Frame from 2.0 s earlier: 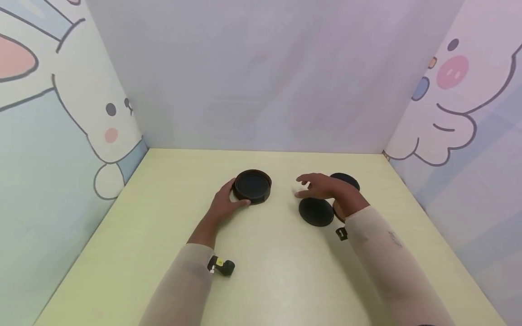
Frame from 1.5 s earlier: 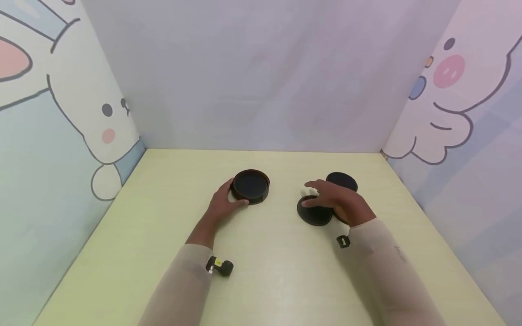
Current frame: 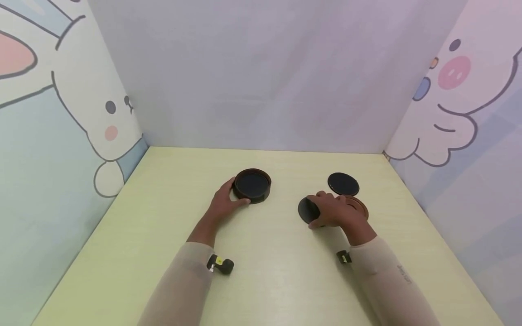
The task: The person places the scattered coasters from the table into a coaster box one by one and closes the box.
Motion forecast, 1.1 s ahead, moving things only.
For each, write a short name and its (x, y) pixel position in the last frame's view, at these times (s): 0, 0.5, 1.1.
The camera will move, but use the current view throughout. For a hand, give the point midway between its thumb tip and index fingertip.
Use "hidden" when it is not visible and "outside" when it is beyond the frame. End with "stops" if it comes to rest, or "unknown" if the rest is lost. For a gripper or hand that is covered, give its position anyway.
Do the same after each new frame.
right hand: (309, 215) (307, 213) (304, 206)

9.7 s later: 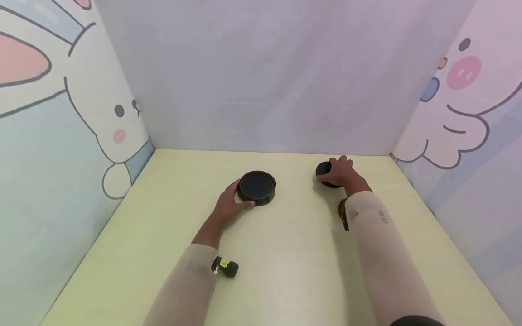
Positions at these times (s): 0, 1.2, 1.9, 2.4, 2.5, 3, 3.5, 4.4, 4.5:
black round coaster: hidden (278, 172) (258, 176) (255, 181) stops

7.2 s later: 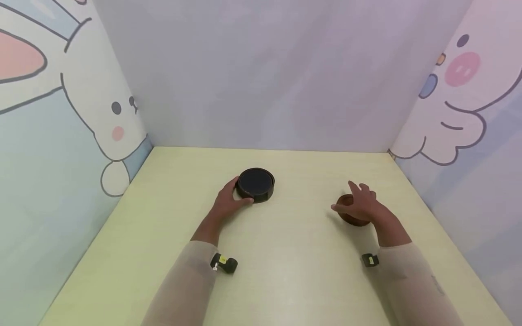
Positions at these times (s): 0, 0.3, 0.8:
right hand: (346, 196) (351, 202) (353, 210)

